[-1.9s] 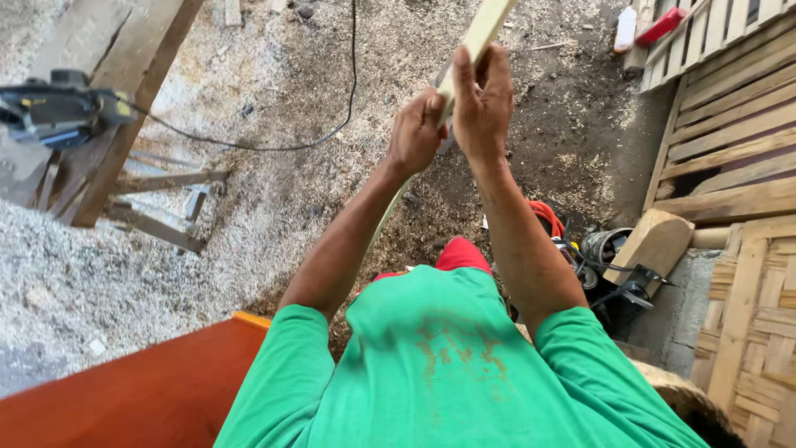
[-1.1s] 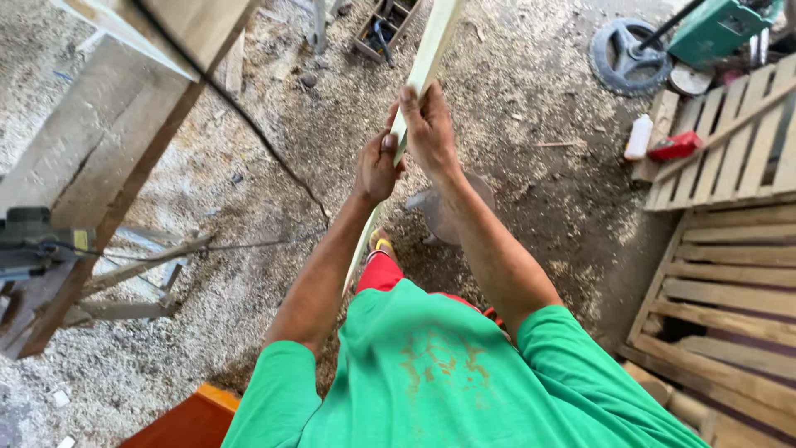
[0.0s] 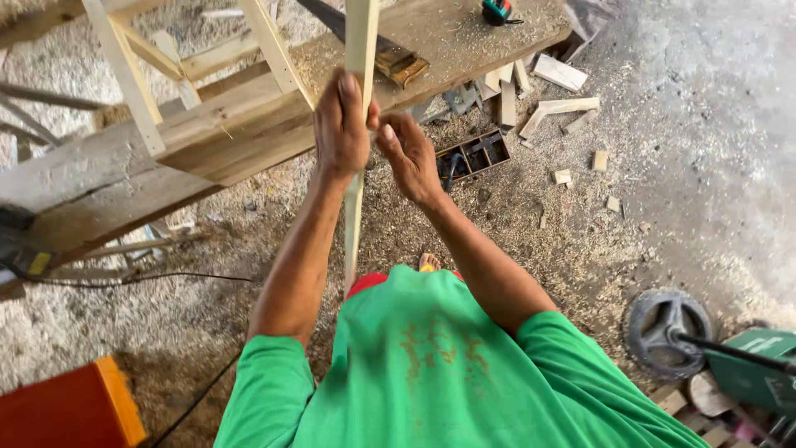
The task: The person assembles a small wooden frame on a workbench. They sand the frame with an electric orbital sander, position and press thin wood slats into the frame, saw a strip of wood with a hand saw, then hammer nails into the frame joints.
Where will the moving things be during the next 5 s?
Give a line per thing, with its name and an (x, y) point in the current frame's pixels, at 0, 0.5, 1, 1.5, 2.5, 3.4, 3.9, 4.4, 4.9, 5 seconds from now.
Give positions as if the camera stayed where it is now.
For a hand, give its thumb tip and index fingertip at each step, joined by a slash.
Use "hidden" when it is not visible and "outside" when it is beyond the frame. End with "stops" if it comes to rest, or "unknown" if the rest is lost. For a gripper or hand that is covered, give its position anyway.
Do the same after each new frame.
long pale wood strip: (358, 87) (335, 55) (360, 52) (324, 64) (310, 73) (373, 50) (376, 53) (415, 44) (422, 33) (421, 33)
left hand: (345, 82)/(365, 101) (301, 40)/(314, 25) (204, 29)/(112, 20) (256, 101)/(234, 85) (222, 135)/(207, 130) (289, 102)/(262, 93) (258, 117)/(232, 115) (293, 104)/(258, 92) (300, 97)/(263, 86) (299, 98)/(265, 87)
right hand: (382, 132)/(378, 122) (344, 101)/(346, 55) (368, 61)/(345, 52) (417, 32)/(408, 33) (269, 103)/(248, 97) (335, 74)/(338, 62) (292, 88)/(344, 84) (332, 78)/(383, 70) (340, 72)/(390, 64) (338, 73)/(388, 64)

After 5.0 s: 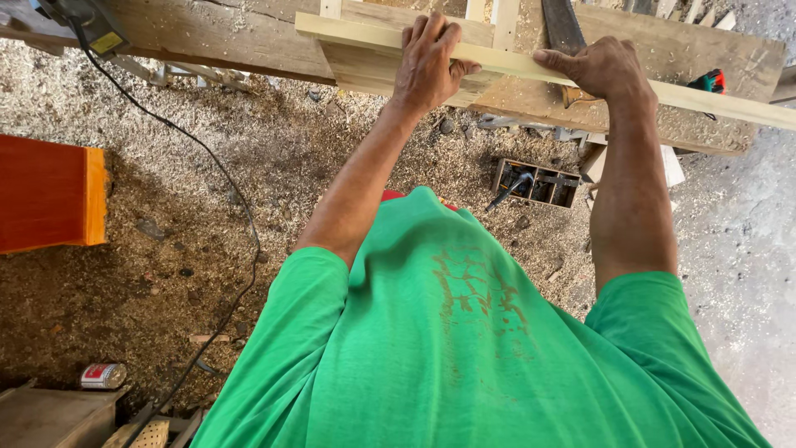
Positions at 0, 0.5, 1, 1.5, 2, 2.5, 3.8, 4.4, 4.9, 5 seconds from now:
long pale wood strip: (655, 92) (650, 94) (648, 90) (639, 111) (532, 90) (393, 122) outside outside (309, 6) (304, 16)
left hand: (485, 64)/(459, 28) (482, 66)/(455, 37) (481, 65)/(449, 38) (444, 91)/(417, 75) (330, 131)/(305, 123) (212, 171)/(186, 167) (288, 137)/(267, 150) (292, 107)/(290, 136) (288, 122)/(290, 166) (283, 121)/(285, 165)
right hand: (539, 64)/(584, 85) (535, 65)/(574, 88) (534, 82)/(568, 89) (506, 108)/(541, 110) (395, 129)/(435, 104) (259, 173)/(311, 156) (313, 79)/(323, 41) (299, 100)/(311, 65) (290, 118)/(302, 92) (289, 118)/(299, 92)

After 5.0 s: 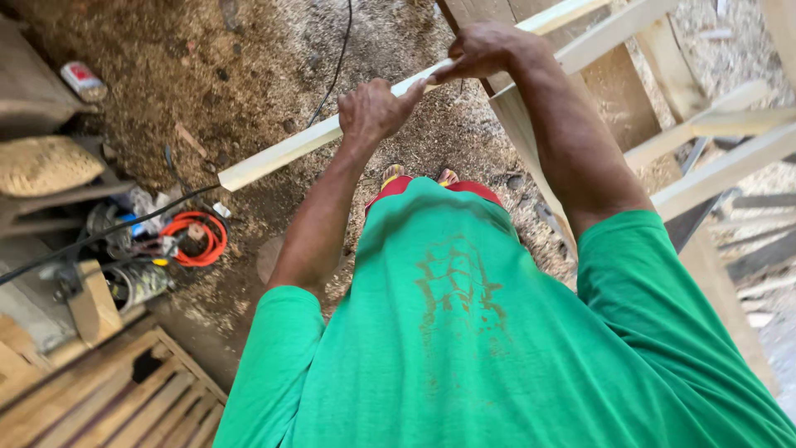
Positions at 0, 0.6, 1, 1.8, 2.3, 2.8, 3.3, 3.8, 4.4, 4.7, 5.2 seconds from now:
long pale wood strip: (529, 27) (457, 74) (446, 70) (541, 181) (537, 192) (549, 174) (373, 158) (417, 0) (421, 15) (420, 6) outside
hand saw with wooden handle: (669, 237) (669, 237) (669, 237) (669, 237) (671, 238) (734, 255) (627, 163) (466, 51) (458, 53) (457, 56) (431, 33)
left hand: (426, 84)/(389, 111) (423, 88)/(393, 118) (437, 69)/(407, 101) (549, 173)/(514, 199) (569, 178)/(520, 199) (543, 175)/(510, 196) (450, 73)/(425, 111) (405, 9)/(381, 48) (409, 23)/(387, 59) (412, 9)/(388, 42) outside/(382, 9)
right hand: (432, 87)/(459, 72) (448, 100)/(472, 82) (531, 130)/(559, 118) (622, 216)/(641, 223) (629, 267)/(654, 261) (720, 285)/(711, 284) (616, 220)/(621, 219) (498, 106)/(495, 121) (487, 88)/(488, 109) (485, 86)/(488, 105) (450, 56)/(457, 72)

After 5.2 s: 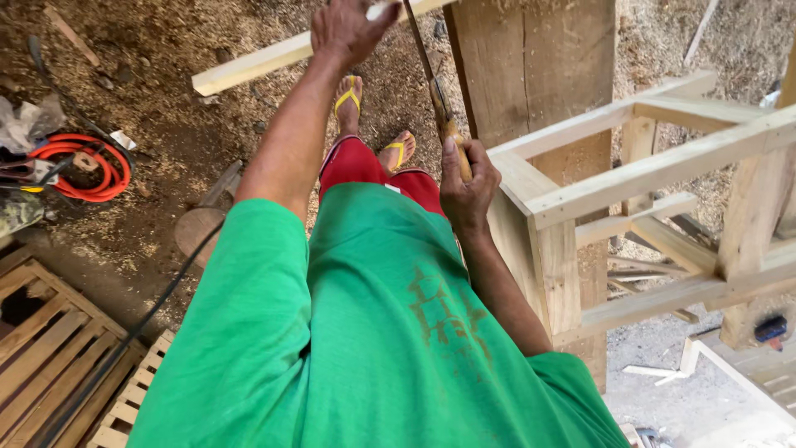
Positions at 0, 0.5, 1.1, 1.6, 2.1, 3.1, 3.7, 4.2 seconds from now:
long pale wood strip: (398, 10) (413, 4) (417, 10) (419, 13) (423, 14) stops
hand saw with wooden handle: (434, 87) (433, 79) (431, 95) (431, 101) (431, 81) (422, 48) (415, 20) (420, 33)
left hand: (411, 0)/(378, 8) (413, 4)/(368, 31) outside/(375, 37) (398, 4)/(385, 36) (409, 1)/(387, 38) (388, 23)/(387, 29) (396, 11)/(386, 27) (404, 36)/(398, 27)
right hand: (451, 142)/(453, 156) (451, 138)/(453, 154) (444, 153)/(451, 161) (434, 165)/(456, 127) (452, 139)/(460, 113) (442, 112)/(447, 83) (425, 84)/(438, 55) (424, 110)/(443, 74)

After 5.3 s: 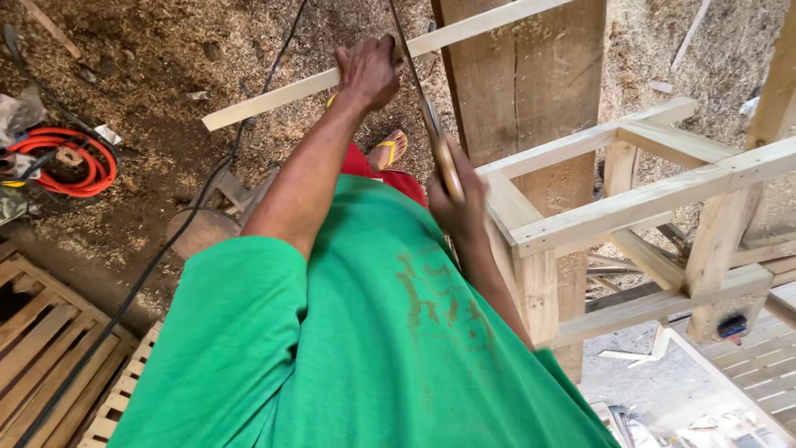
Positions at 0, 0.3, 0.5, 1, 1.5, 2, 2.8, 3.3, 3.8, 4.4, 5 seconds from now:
long pale wood strip: (425, 44) (425, 48) (424, 47) (424, 50) (424, 50) (421, 50) (427, 49) (428, 49) (425, 48) (486, 33) (419, 37)
hand saw with wooden handle: (424, 102) (414, 72) (426, 109) (431, 116) (433, 124) (437, 138) (406, 47) (406, 54) (418, 89) (504, 135) (491, 124)
short sawn-off wood slat: hidden hidden hidden hidden hidden hidden hidden hidden hidden (333, 62) (211, 83)
left hand: (394, 65)/(398, 58) (395, 71)/(397, 58) (392, 73)/(399, 59) (393, 78)/(399, 58) (390, 80)/(398, 59) (401, 78)/(400, 55) (400, 80)/(400, 58) (390, 74)/(397, 61) (393, 85)/(397, 53) (460, 43)/outside (319, 43)/(315, 21)
right hand: (438, 169)/(449, 133) (431, 142)/(438, 104) (437, 175)/(449, 139) (446, 179)/(454, 144) (445, 190)/(455, 152) (446, 201)/(457, 161) (419, 117)/(425, 82) (417, 124)/(427, 87) (428, 152)/(438, 118) (485, 206)/(512, 177) (474, 195)/(500, 165)

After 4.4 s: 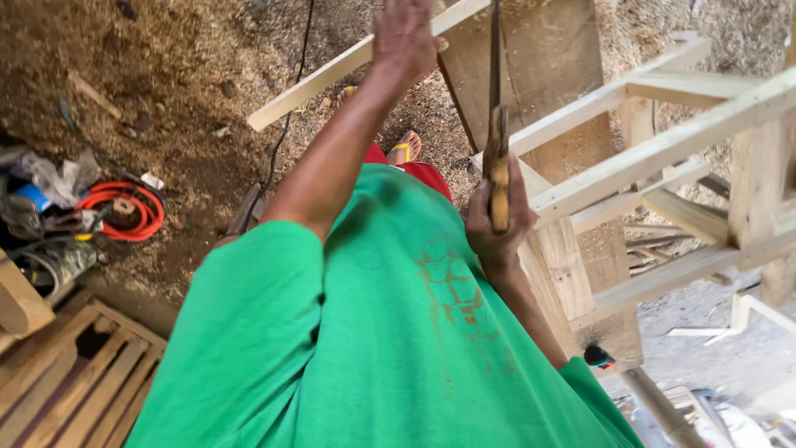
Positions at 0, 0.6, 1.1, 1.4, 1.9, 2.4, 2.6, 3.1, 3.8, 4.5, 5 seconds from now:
long pale wood strip: (460, 12) (396, 31) (419, 12) (411, 15) (415, 10) (415, 12) (415, 12) (393, 28) (396, 30) (432, 13) outside
hand saw with wooden handle: (496, 109) (482, 101) (472, 104) (465, 103) (441, 116) (442, 108) (439, 106) (447, 102) (454, 102) (456, 100) (458, 89)
short sawn-off wood slat: (330, 75) (223, 115) (318, 55) (312, 67) (302, 69) (297, 72) (294, 73) (298, 69) (306, 64) (319, 60) (311, 64)
left hand: (445, 31)/outside (312, 58)/(305, 39) outside (388, 10)/outside (375, 12)/(370, 3) unknown
right hand: (490, 184)/(512, 150) (477, 175)/(498, 140) (475, 179)/(493, 146) (472, 176)/(490, 142) (454, 181)/(468, 147) (458, 174)/(469, 143) (455, 173)/(464, 142) (465, 165)/(472, 135) (469, 163)/(473, 135) (474, 165)/(480, 134) (475, 156)/(485, 122)

